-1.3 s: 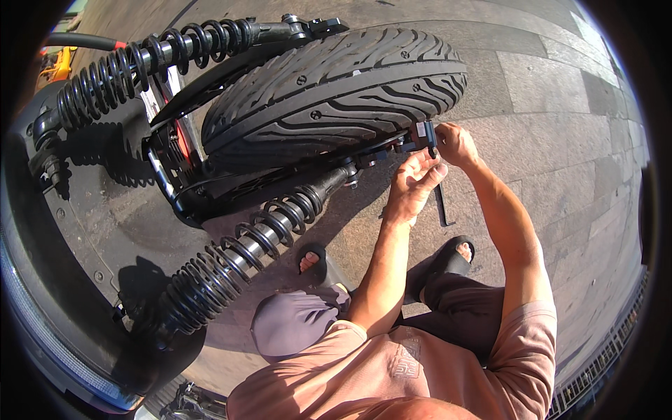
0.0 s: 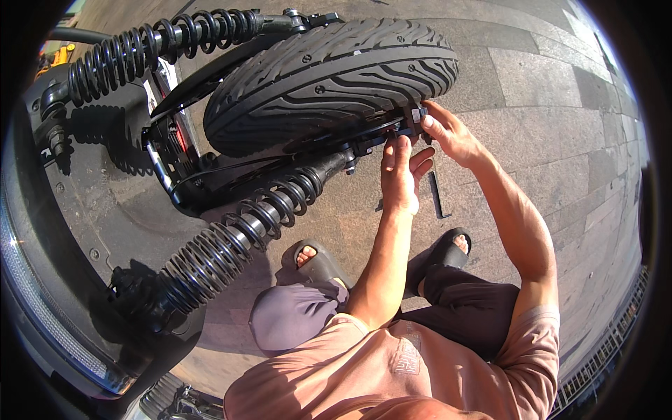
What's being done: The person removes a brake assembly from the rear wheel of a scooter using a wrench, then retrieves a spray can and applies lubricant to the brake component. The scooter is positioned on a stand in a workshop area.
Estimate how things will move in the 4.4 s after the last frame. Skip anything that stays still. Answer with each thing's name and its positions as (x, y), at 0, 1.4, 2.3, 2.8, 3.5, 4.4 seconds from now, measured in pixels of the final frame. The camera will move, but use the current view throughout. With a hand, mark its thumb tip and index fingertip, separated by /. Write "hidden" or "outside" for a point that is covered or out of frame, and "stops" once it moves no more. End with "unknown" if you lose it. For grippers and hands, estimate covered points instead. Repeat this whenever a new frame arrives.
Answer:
left hand: (400, 137)/(405, 129) (392, 137)/(394, 128) (389, 142)/(390, 129) (397, 143)/(394, 130) (383, 142)/(378, 134) (382, 143)/(375, 130)
right hand: (424, 117)/(421, 103) (407, 125)/(410, 111) (410, 123)/(408, 104) (420, 119)/(407, 105) (428, 119)/(409, 110) (427, 119)/(408, 109)

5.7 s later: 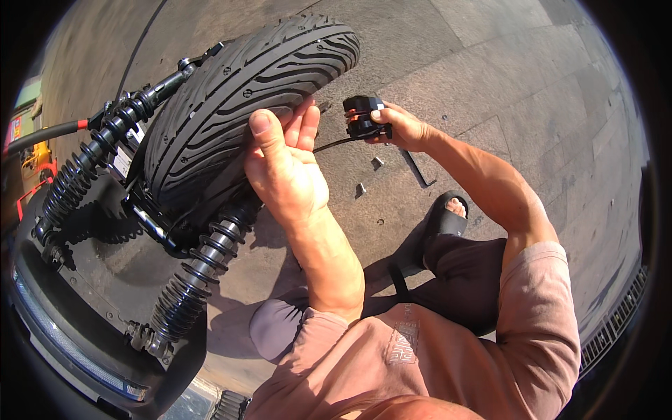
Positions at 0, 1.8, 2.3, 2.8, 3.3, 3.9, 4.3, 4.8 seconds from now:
black and orange brake caliper: (363, 117) (360, 132) (360, 132) (360, 132) (360, 132) (360, 132) (363, 134) (383, 161)
scooter rear wheel with black tire: (239, 105) (240, 108) (244, 104) (254, 101) stops
small metal spacer: (360, 190) (375, 164) hidden hidden hidden hidden hidden (357, 191)
left hand: (255, 115)/(272, 96) (371, 161)/(373, 164) (384, 156)/(387, 159) (390, 163)/(393, 165) (391, 160)/(395, 161) (352, 161)/(356, 162) (351, 160)/(364, 164) (356, 161)/(385, 147)
right hand: (369, 113)/(349, 109) (288, 61)/(289, 11) outside (369, 24)/(346, 26) (311, 46)/(223, 28) (369, 140)/(377, 105) (364, 146)/(375, 122) (388, 179)/(395, 144)

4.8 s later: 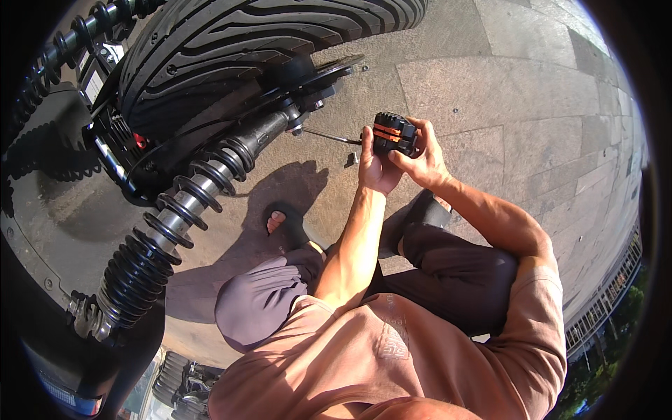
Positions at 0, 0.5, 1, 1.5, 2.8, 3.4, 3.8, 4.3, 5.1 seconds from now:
black and orange brake caliper: (393, 134) (396, 129) (394, 130) (392, 129) (374, 111) (373, 112) (373, 112) (373, 112) hidden
left hand: (361, 128)/(394, 122) (370, 129)/(395, 118) (375, 130)/(386, 118) (375, 129)/(382, 119) (345, 136)/(364, 136) (397, 266)/(388, 259) outside outside/(232, 414) (162, 387)/(163, 389)
right hand: (392, 155)/(405, 122) (400, 155)/(412, 117) (400, 157)/(408, 118) (400, 154)/(405, 119) (383, 129)/(384, 99) (440, 218)/(450, 192) (414, 379)/(421, 365) (214, 419)/(210, 404) (77, 353)/(78, 348)

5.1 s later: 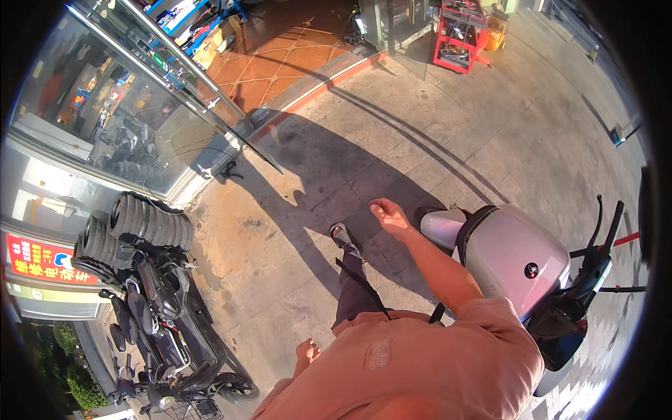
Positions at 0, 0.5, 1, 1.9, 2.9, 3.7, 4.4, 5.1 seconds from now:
red and grey can with yellow top: hidden hidden hidden hidden (170, 44) (161, 50) (153, 56) (118, 75)
left hand: (311, 339)/(311, 342) (291, 112)/(292, 114) (264, 116)/(264, 118) (213, 64)/(215, 66) (180, 85)/(181, 86) (207, 49)/(208, 50) (194, 70)/(196, 70) (178, 94)/(179, 93)
right hand: (376, 210)/(375, 208) (426, 205)/(428, 213) (306, 23)/(309, 24) (259, 36)/(262, 38) (202, 41)/(205, 40) (177, 57)/(176, 56) (159, 55)/(155, 57) (121, 79)/(117, 75)

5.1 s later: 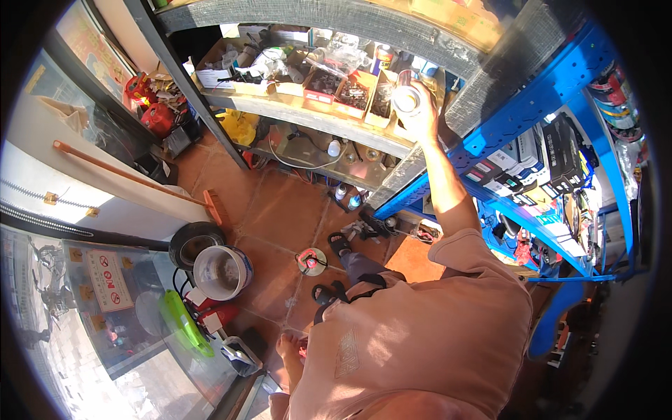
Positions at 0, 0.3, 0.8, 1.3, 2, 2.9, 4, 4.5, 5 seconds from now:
red and grey can with yellow top: (406, 97) (414, 67) hidden hidden hidden hidden hidden hidden hidden
white bead chain: (47, 210) (47, 210) (47, 210) (47, 210) (47, 210) (43, 220) (41, 222) (55, 231) (31, 251)
left hand: (284, 333)/(286, 336) (298, 328)/(300, 330) (318, 325)/(320, 324) (273, 325)/(273, 327) (41, 231)/(38, 234) (30, 210)/(28, 213) (26, 209)/(26, 211) (84, 244)/(84, 245) unknown
right hand: (397, 106)/(416, 83) (428, 55)/(424, 51) (448, 61)/(447, 61) (412, 69)/(415, 65) (407, 136)/(415, 132) (138, 190)/(135, 187) (90, 223)/(86, 222) (17, 233)/(17, 221) (83, 266)/(83, 267)

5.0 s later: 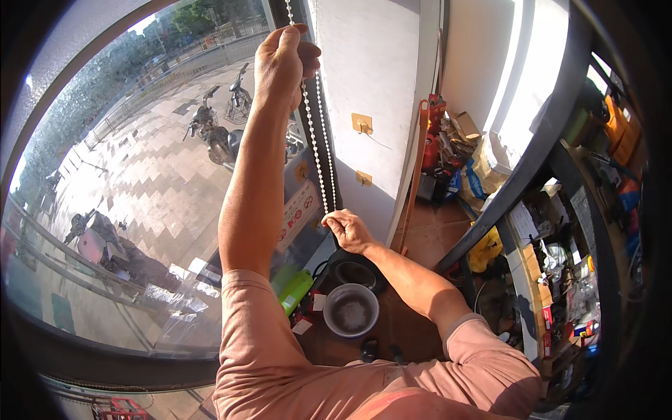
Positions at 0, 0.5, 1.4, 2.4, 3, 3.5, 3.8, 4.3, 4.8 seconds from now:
spray can with red straw: hidden hidden hidden hidden (593, 321) (564, 346) (499, 380) outside outside
white bead chain: (316, 136) (357, 164) (312, 151) (312, 215) (281, 211) hidden hidden hidden (126, 399)
left hand: (291, 33)/(303, 37) (334, 191)/(342, 183) (271, 133)/(274, 117) (297, 207)/(296, 206) (294, 249)/(294, 247) (296, 294)/(286, 283) outside outside outside
right hand: (328, 217)/(324, 215) (328, 90)/(312, 97) (303, 182)/(299, 187) (588, 326)/(594, 330) (589, 317)/(599, 315) (556, 352)/(576, 343) (496, 389)/(518, 367) outside outside

